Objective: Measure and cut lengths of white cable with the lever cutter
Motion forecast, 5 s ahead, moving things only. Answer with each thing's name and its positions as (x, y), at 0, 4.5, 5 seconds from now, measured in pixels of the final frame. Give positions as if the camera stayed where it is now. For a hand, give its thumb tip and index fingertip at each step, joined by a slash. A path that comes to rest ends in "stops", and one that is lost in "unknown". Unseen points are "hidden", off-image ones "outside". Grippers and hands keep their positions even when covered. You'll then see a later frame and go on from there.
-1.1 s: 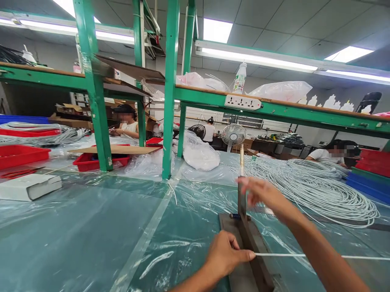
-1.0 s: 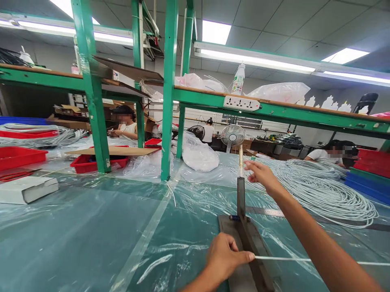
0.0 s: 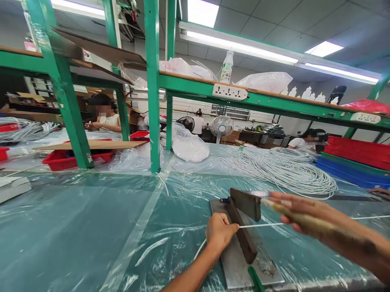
cutter lever with wooden handle: (277, 208) (232, 165) (232, 165)
right hand: (279, 208)/(271, 195) (182, 224)/(151, 234) (164, 215)/(146, 245)

